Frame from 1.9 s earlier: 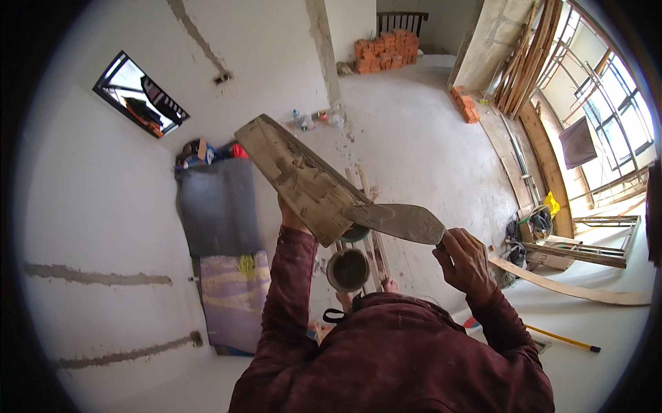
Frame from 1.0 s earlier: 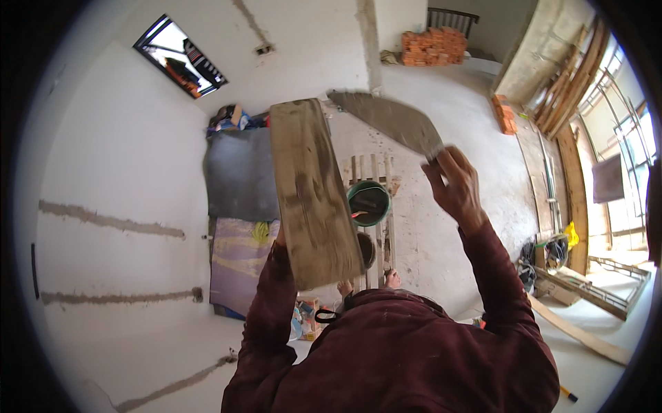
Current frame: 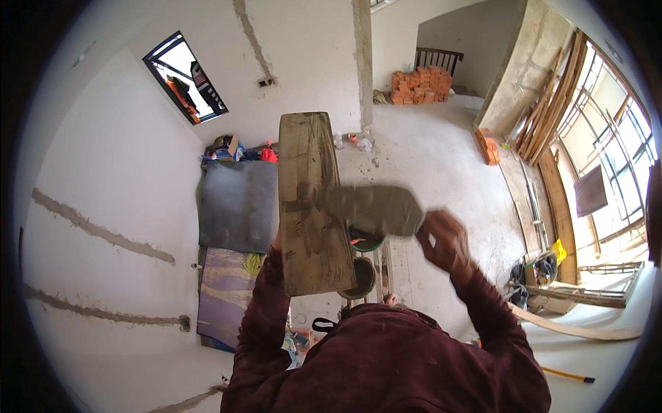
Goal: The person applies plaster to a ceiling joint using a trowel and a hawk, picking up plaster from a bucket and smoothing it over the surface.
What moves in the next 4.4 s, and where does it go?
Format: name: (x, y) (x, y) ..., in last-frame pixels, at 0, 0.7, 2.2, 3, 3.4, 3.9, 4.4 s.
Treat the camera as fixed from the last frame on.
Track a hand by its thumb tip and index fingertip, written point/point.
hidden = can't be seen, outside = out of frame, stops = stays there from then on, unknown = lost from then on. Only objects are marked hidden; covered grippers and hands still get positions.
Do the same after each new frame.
pointed trowel with wooden handle: (378, 208) (380, 192) (369, 292) (375, 240) (379, 256) (377, 251) (373, 250)
right hand: (417, 230)/(419, 223) (429, 242)/(403, 246) (375, 305)/(381, 304) (385, 250)/(385, 250) (393, 273)/(392, 262) stops

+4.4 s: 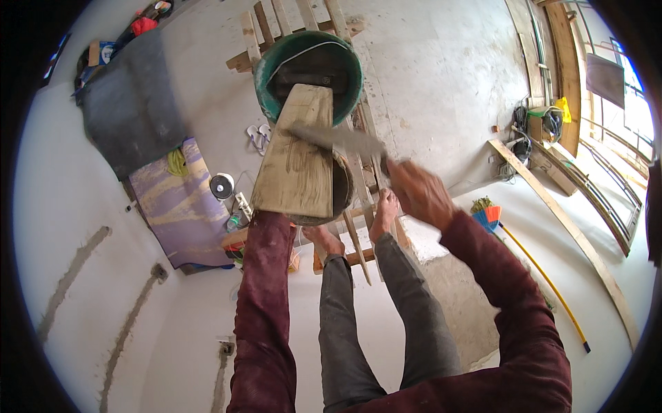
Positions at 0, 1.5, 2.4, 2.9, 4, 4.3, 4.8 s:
rectangular plastering hawk: (298, 151) (302, 219) (326, 276) (309, 279) (285, 282) stops
pointed trowel with wooden handle: (341, 139) (406, 124) (326, 179) (324, 176) (321, 181) (315, 182) (316, 184)
left hand: (298, 165)/(296, 143) (301, 230)/(298, 202) (315, 222)/(308, 215) (314, 272)/(312, 273) (298, 270)/(301, 276) stops
right hand: (396, 187)/(390, 164) (433, 180)/(436, 160) (348, 174)/(338, 157) (348, 178)/(343, 168) (344, 185)/(337, 175) stops

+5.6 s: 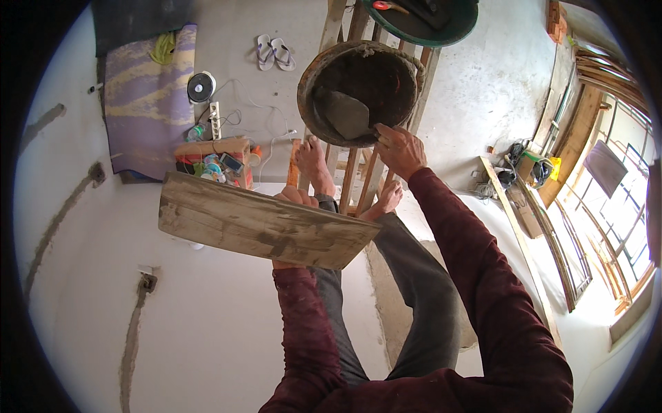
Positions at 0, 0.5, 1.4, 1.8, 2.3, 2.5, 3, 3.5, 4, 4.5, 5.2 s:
pointed trowel with wooden handle: (345, 114) (381, 133) hidden hidden hidden hidden hidden hidden hidden hidden hidden
left hand: (309, 206)/(302, 208) (255, 203)/(257, 190) unknown
right hand: (380, 144)/(377, 126) (416, 164)/(413, 147) unknown

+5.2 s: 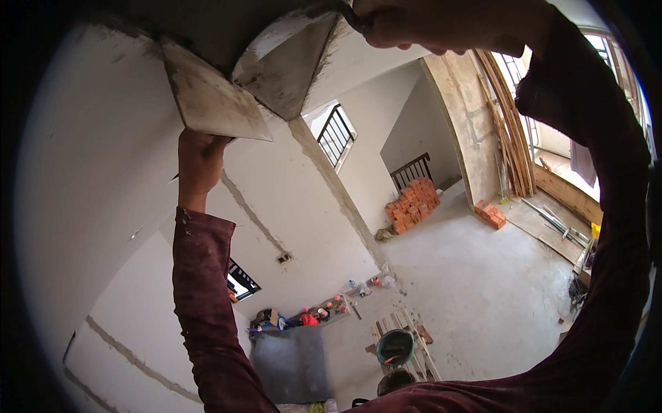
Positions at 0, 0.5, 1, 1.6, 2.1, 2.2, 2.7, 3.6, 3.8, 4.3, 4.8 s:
rectangular plastering hawk: (212, 96) (209, 90) (215, 94) (187, 104) (194, 101) (201, 94) (225, 90) (223, 94) (219, 95) (217, 91) (228, 88)
pointed trowel with wooden handle: (281, 33) (264, 28) (319, 62) (291, 78) (317, 77) (314, 67) (312, 41) (290, 55) (277, 45) (304, 71) (309, 73)
left hand: (234, 122)/(234, 114) (238, 121)/(236, 115) (235, 123)/(231, 109) (223, 135)/(218, 121) (227, 132)/(218, 118) (228, 129)/(221, 115) (240, 120)/(237, 103) (239, 124)/(238, 109) (238, 125)/(238, 109) (237, 125)/(236, 111) (239, 120)/(239, 99)
right hand: (385, 32)/(417, 47) (433, 12)/(470, 34) (397, 115)/(403, 110) (333, 106)/(341, 101) (371, 95)/(383, 87) (370, 83)/(380, 74) (384, 58)/(396, 47) (348, 102)/(356, 103) (330, 90)/(340, 90) (362, 111)/(365, 108) (366, 110)/(378, 112)

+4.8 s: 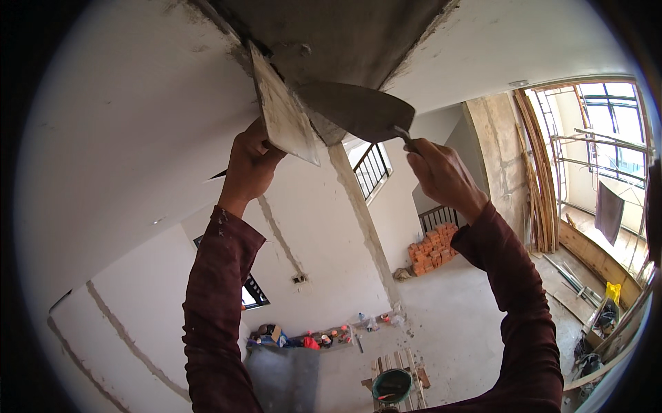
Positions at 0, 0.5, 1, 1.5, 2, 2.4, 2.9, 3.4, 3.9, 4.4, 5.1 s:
rectangular plastering hawk: (282, 109) (284, 110) (276, 106) (274, 107) (268, 108) (258, 106) (247, 106) (254, 98) (261, 96) (271, 99) (274, 103)
pointed trowel with wooden handle: (361, 109) (354, 108) (341, 89) (342, 81) (353, 79) (337, 103) (368, 130) (373, 108) (379, 91) (366, 63) (385, 84)
left hand: (289, 143)/(291, 122) (289, 143)/(293, 125) (286, 145)/(287, 132) (286, 143)/(288, 134) (287, 148)/(283, 135) (281, 149)/(271, 129) (274, 151)/(267, 132) (280, 141)/(277, 137) (280, 137)/(272, 143) (289, 135)/(286, 136) (289, 138)/(290, 128)
right hand: (409, 154)/(419, 157) (404, 146)/(411, 151) (373, 138)/(381, 137) (387, 137)/(397, 136) (395, 138)/(405, 140) (369, 141)/(378, 142) (408, 161)/(418, 151) (404, 138)/(409, 139) (415, 122)/(422, 127) (480, 125)/(498, 124) (409, 115)/(410, 114)

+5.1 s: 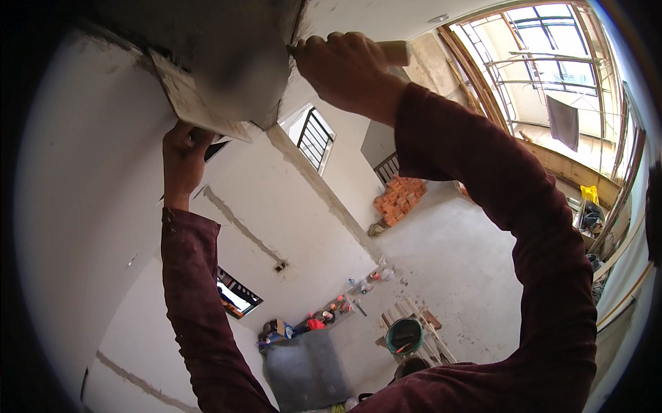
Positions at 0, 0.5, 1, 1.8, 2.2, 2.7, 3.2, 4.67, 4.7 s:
rectangular plastering hawk: (193, 101) (202, 105) (206, 108) (202, 111) (202, 117) (194, 114) (190, 115) (238, 128) (243, 133)
pointed trowel with wooden handle: (290, 50) (221, 25) (277, 83) (268, 70) (258, 69) (265, 70) (335, 113) (401, 187) (402, 189)
left hand: (216, 128)/(215, 119) (218, 128)/(218, 113) (216, 128)/(215, 115) (218, 131)/(215, 116) (214, 135)/(216, 127) (214, 136)/(214, 130) (212, 140)/(201, 125) (245, 147)/(240, 141) (247, 152)/(243, 146)
right hand: (319, 70)/(321, 69) (373, 5)/outside (337, 85)/(337, 75) (336, 100)/(342, 98) (291, 104)/(298, 99) (307, 109)/(312, 99) (371, 144)/(376, 143) (428, 222)/(423, 211) (427, 224)/(422, 213)

